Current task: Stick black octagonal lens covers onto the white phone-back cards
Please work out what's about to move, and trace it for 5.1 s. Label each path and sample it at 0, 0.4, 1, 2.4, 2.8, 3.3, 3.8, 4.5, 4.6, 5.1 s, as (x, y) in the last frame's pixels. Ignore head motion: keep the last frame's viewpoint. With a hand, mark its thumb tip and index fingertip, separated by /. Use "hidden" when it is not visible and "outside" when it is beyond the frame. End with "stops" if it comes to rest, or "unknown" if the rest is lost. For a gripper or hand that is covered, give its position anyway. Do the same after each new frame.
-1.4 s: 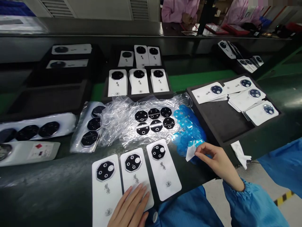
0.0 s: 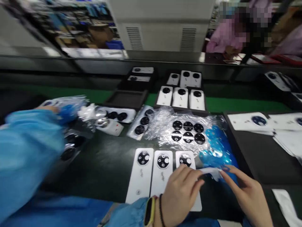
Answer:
small white wiping cloth: (211, 173) (203, 175) (191, 178) (236, 159) (232, 161) (201, 179) hidden hidden hidden (201, 179)

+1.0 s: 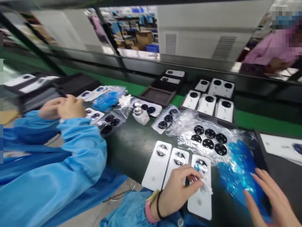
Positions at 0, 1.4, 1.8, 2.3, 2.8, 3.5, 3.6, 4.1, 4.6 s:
small white wiping cloth: (204, 184) (255, 174) (249, 174) (207, 175) hidden hidden hidden (202, 172) (202, 173)
left hand: (204, 180)/(204, 182) (214, 212)/(214, 206) (216, 212)/(215, 207) (211, 206)/(208, 206) (205, 204)/(207, 200) (205, 205)/(208, 199) stops
right hand: (242, 190)/(247, 171) (246, 166)/(246, 168) (240, 164)/(241, 165) (203, 165)/(200, 166) (200, 165)/(196, 165) (200, 167)/(195, 165) (200, 167)/(195, 166) (199, 165)/(194, 164) (199, 168)/(196, 165)

